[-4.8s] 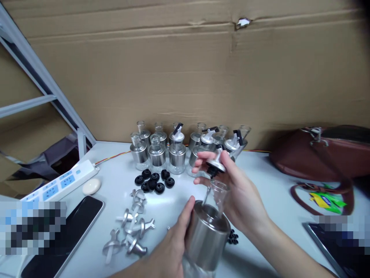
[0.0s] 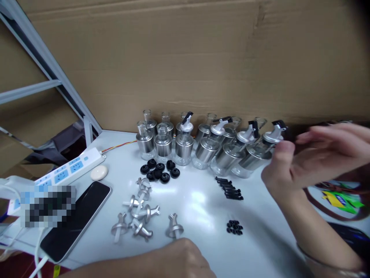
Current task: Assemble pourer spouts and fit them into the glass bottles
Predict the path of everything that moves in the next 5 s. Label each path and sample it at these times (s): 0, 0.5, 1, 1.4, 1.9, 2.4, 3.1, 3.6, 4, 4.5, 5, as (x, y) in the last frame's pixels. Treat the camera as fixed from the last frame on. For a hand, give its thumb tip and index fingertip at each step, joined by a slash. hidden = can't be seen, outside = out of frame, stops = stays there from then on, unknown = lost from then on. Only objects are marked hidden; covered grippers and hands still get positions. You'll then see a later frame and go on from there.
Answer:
silver spout body: (174, 227) (174, 227) (198, 193) (205, 203) (194, 206) (194, 209) (194, 208) (194, 210) stops
small black spout cap: hidden hidden hidden hidden hidden (221, 210) (212, 213) (212, 205) (212, 197) (209, 200) (208, 200)
left hand: outside outside (206, 236)/(203, 226) (208, 224)/(209, 200) (198, 217)/(197, 208) (199, 217)/(197, 212) (197, 215)/(195, 209) (197, 217)/(197, 213) stops

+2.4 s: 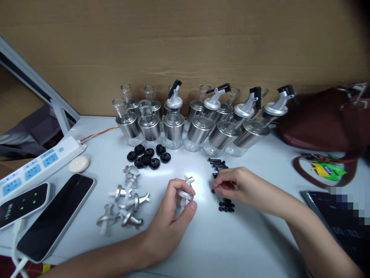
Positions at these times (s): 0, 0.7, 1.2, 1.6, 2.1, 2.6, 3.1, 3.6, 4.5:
silver spout body: (186, 193) (185, 192) (186, 194) (186, 195) (186, 196) (186, 196) (187, 197) (190, 201) (204, 174)
small black spout cap: (213, 191) (204, 194) (204, 187) (204, 180) (200, 184) (199, 184) (200, 185) (204, 189) (221, 175)
left hand: (190, 202)/(187, 197) (188, 200)/(185, 195) (188, 202)/(188, 198) (189, 203)/(185, 200) (190, 203)/(186, 201) (188, 203)/(187, 199) (190, 205)/(189, 202) (193, 209)/(189, 206) (153, 163)/(159, 154)
right hand: (216, 188)/(216, 196) (211, 199)/(204, 200) (209, 174)/(201, 177) (200, 180)/(195, 182) (199, 185)/(200, 187) (202, 185)/(201, 190) (201, 184)/(188, 176) (204, 186)/(189, 190) (219, 172)/(212, 170)

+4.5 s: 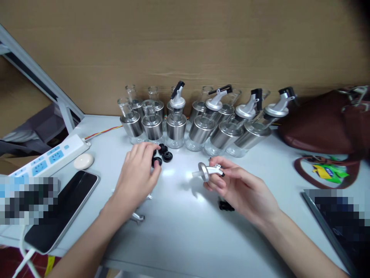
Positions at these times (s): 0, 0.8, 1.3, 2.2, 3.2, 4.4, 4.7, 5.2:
silver spout body: (205, 172) (212, 175) (205, 181) (203, 182) (196, 187) (184, 198) (195, 181) (192, 181)
black ribbed rubber stopper: (157, 161) (190, 180) (191, 183) (192, 183) (189, 189) (187, 206) (198, 187) (192, 185)
left hand: (156, 161)/(161, 152) (182, 183)/(181, 181) (189, 182)/(189, 175) (191, 193)/(190, 180) (196, 197)/(188, 191) (177, 180)/(180, 172) (192, 193)/(195, 177) (191, 191)/(189, 178)
right hand: (220, 170)/(213, 168) (221, 172)/(220, 172) (208, 180)/(210, 177) (209, 184)/(206, 181) (201, 186)/(195, 185) (183, 201)/(184, 200) (200, 176)/(204, 186) (194, 190)/(189, 179)

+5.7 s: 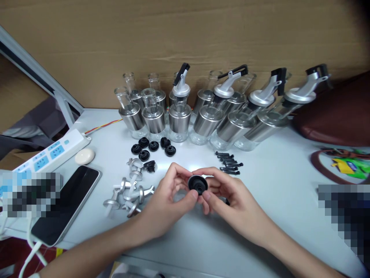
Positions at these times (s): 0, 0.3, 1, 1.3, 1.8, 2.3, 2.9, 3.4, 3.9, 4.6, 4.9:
silver spout body: (198, 181) (197, 187) (197, 188) (198, 189) (198, 189) (198, 190) (198, 192) (195, 180) (198, 176) (189, 184) (190, 184)
small black spout cap: hidden hidden hidden hidden hidden hidden hidden hidden (193, 161) (183, 165) (190, 163)
black ribbed rubber stopper: (198, 186) (198, 191) (198, 194) (198, 193) (198, 194) (198, 196) (198, 197) (197, 188) (197, 186) (189, 193) (187, 191)
left hand: (198, 190)/(191, 181) (198, 201)/(193, 181) (197, 200)/(194, 180) (196, 203)/(193, 178) (197, 204)/(193, 180) (194, 209)/(193, 183) (193, 210)/(184, 194) (192, 195)/(185, 178) (196, 194)/(204, 175) (188, 199)/(193, 188) (185, 198)/(193, 188)
right hand: (199, 193)/(190, 181) (200, 199)/(192, 187) (200, 203)/(189, 188) (200, 204)/(188, 190) (201, 203)/(191, 191) (203, 209)/(197, 198) (206, 210)/(197, 201) (201, 194)/(194, 181) (199, 191)/(206, 187) (227, 167)/(222, 169) (249, 159)/(248, 161)

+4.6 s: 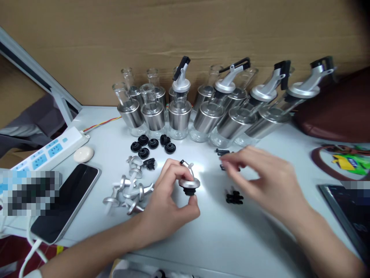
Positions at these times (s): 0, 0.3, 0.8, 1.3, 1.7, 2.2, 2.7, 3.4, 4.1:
silver spout body: (189, 181) (190, 181) (182, 183) (185, 182) (191, 187) (191, 192) (190, 193) (187, 194) (186, 195)
small black spout cap: (183, 162) (190, 161) (189, 167) (192, 168) (199, 175) (202, 181) (201, 181) (200, 182) (200, 185)
black ribbed rubber stopper: (189, 191) (187, 189) (176, 188) (178, 187) (183, 192) (183, 196) (181, 197) stops
black plastic lever: (227, 168) (227, 168) (230, 169) (220, 182) (209, 195) (204, 195) (202, 195) stops
left hand: (188, 196)/(193, 186) (185, 195)/(193, 186) (178, 196)/(186, 184) (193, 187)/(187, 176) (209, 208)/(196, 183) (207, 205)/(197, 188) (204, 203)/(194, 187) (204, 201)/(191, 183) (208, 203)/(191, 185)
right hand: (227, 164)/(222, 167) (249, 156)/(248, 158) (239, 169)/(249, 177) (224, 180)/(238, 186) (205, 185)/(214, 190) (202, 186)/(210, 189) (201, 186)/(209, 188) (202, 190)/(204, 186) (203, 195)/(197, 185)

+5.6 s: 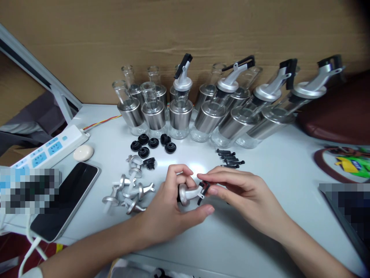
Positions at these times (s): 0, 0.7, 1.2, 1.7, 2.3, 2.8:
small black spout cap: (201, 184) (199, 180) (200, 184) (202, 189) (203, 192) (201, 184)
black plastic lever: (203, 194) (202, 193) (202, 196) (205, 199) (204, 202) (204, 192)
left hand: (210, 207)/(189, 179) (210, 205)/(188, 176) (212, 210)/(189, 178) (211, 213)/(190, 179) (209, 215)/(195, 183) (196, 203)/(192, 181)
right hand: (204, 187)/(194, 183) (204, 186)/(193, 180) (203, 191)/(194, 183) (201, 198)/(193, 184) (201, 201)/(196, 190) (202, 195)/(192, 181)

